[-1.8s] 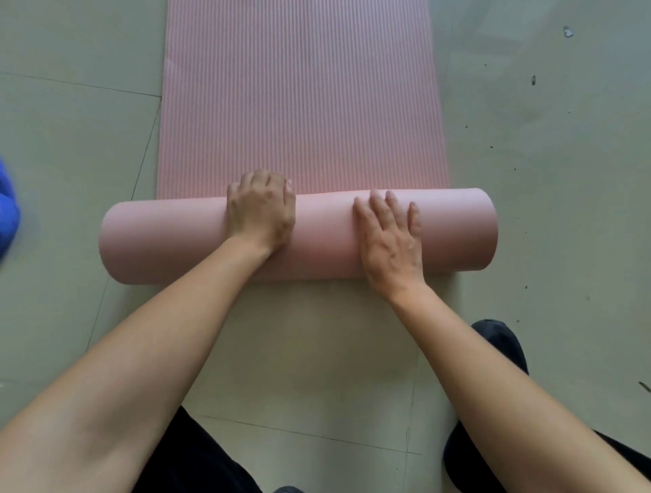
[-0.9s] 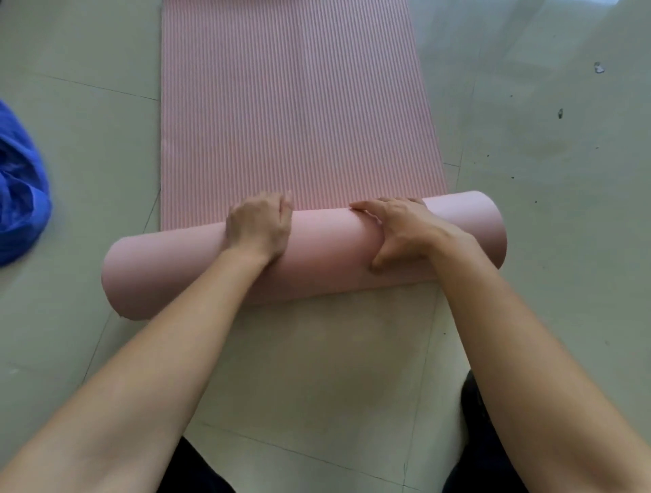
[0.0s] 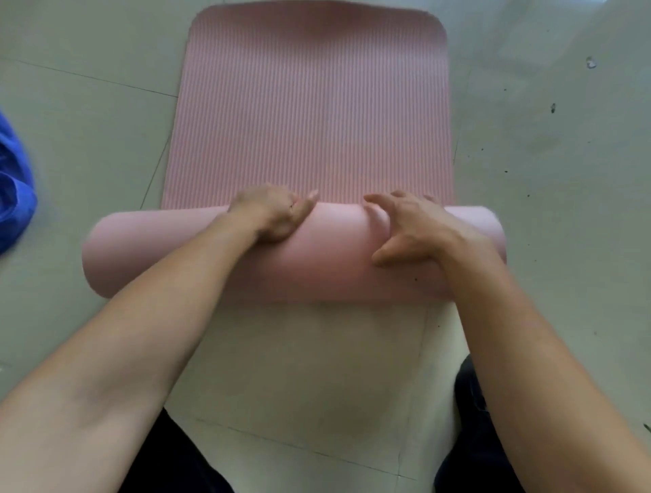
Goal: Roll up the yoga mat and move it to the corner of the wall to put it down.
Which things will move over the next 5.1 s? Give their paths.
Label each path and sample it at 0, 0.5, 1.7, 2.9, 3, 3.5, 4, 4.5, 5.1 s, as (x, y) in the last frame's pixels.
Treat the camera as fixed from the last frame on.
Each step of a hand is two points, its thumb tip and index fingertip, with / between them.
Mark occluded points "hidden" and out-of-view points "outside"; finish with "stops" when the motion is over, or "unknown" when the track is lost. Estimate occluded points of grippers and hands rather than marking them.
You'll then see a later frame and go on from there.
pink yoga mat: (303, 224) (299, 207) (302, 194) (309, 161) (311, 149) (311, 142) (314, 137) outside hidden
left hand: (316, 196)/(287, 209) (273, 166)/(263, 178) (275, 260)/(275, 164) (296, 124)/(275, 103) (325, 149)/(304, 112) (323, 197)/(308, 108) (316, 194)/(296, 112) outside unknown
right hand: (376, 255)/(367, 194) (342, 212)/(366, 162) (331, 232)/(344, 147) (369, 170)/(385, 131) (370, 144)/(386, 110) (479, 133)/(443, 154) (476, 109)/(475, 143) unknown

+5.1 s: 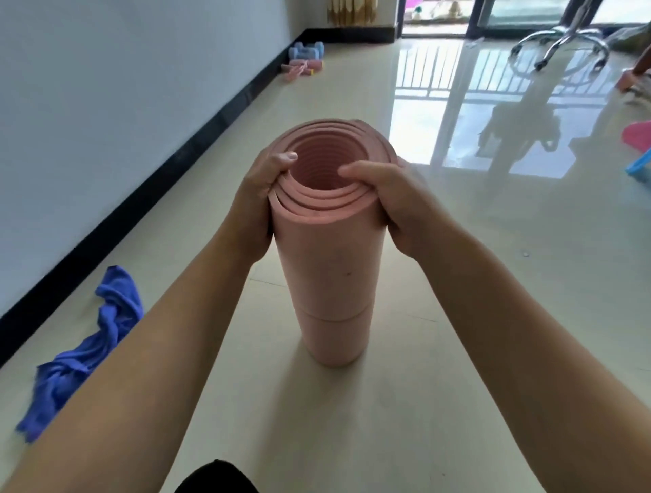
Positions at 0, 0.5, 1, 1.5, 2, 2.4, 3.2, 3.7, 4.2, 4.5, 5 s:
pink yoga mat: (331, 239) (337, 298) (394, 182) outside outside outside outside outside (309, 3) (315, 34) (309, 50)
left hand: (297, 163)/(329, 161) (316, 217)/(325, 175) unknown
right hand: (336, 174)/(340, 165) (415, 208)/(394, 172) unknown

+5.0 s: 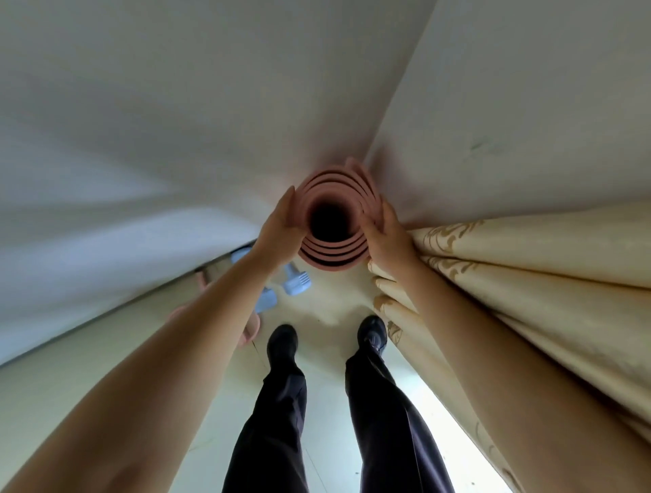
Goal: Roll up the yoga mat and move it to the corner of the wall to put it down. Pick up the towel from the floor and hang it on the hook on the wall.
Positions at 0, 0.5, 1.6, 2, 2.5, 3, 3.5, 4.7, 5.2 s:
pink yoga mat: (334, 218) (331, 242) stops
left hand: (311, 221)/(298, 193) (149, 206)/(145, 142) unknown
right hand: (361, 214)/(368, 200) (391, 191)/(426, 114) unknown

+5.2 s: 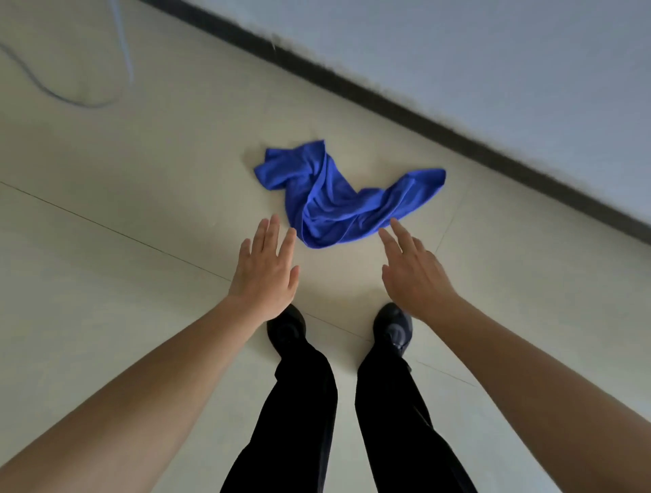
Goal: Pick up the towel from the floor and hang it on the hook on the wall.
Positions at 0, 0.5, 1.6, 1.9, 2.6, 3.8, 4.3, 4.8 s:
left hand: (295, 264)/(289, 228) (298, 263)/(301, 252) unknown
right hand: (390, 264)/(385, 225) (347, 264)/(338, 242) unknown

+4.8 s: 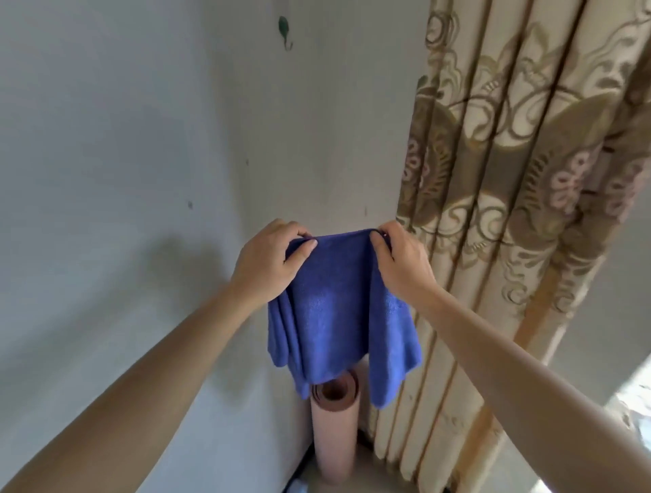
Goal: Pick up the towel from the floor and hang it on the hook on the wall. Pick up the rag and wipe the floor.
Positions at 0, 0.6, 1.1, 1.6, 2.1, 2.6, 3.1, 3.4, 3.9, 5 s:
blue towel: (338, 307) (304, 177) (296, 158) (303, 189) (303, 189) hidden hidden hidden hidden hidden
left hand: (309, 241)/(309, 239) (292, 79)/(282, 84) (258, 62)/(262, 65) (256, 71)/(252, 53) (119, 347)/(20, 336) unknown
right hand: (379, 235)/(378, 242) (328, 78)/(326, 85) (302, 39)/(301, 45) (314, 73)/(312, 53) (185, 272)/(172, 230) unknown

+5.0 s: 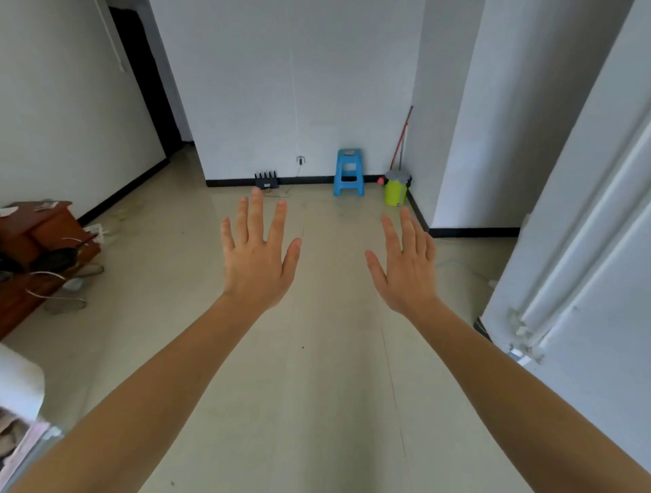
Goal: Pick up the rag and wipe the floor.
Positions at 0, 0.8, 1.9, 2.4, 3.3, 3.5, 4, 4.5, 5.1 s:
small beige checked rag: (349, 152) (349, 152) (349, 152) (349, 152) (349, 152) (349, 152) (349, 154) (355, 149) (362, 105)
left hand: (295, 238)/(277, 205) (308, 133)/(303, 121) (318, 93)/(315, 86) (327, 91)/(324, 86) (340, 124)/(340, 125) (339, 144)/(341, 143) (338, 155)/(342, 154) (343, 150)/(345, 149) (360, 100)/(367, 99)
right hand: (371, 254)/(388, 221) (338, 143)/(345, 130) (335, 101)/(340, 93) (341, 95)/(345, 89) (349, 129)/(354, 127) (349, 146)/(353, 144) (351, 156)/(351, 156) (357, 150)/(357, 150) (363, 107)/(362, 108)

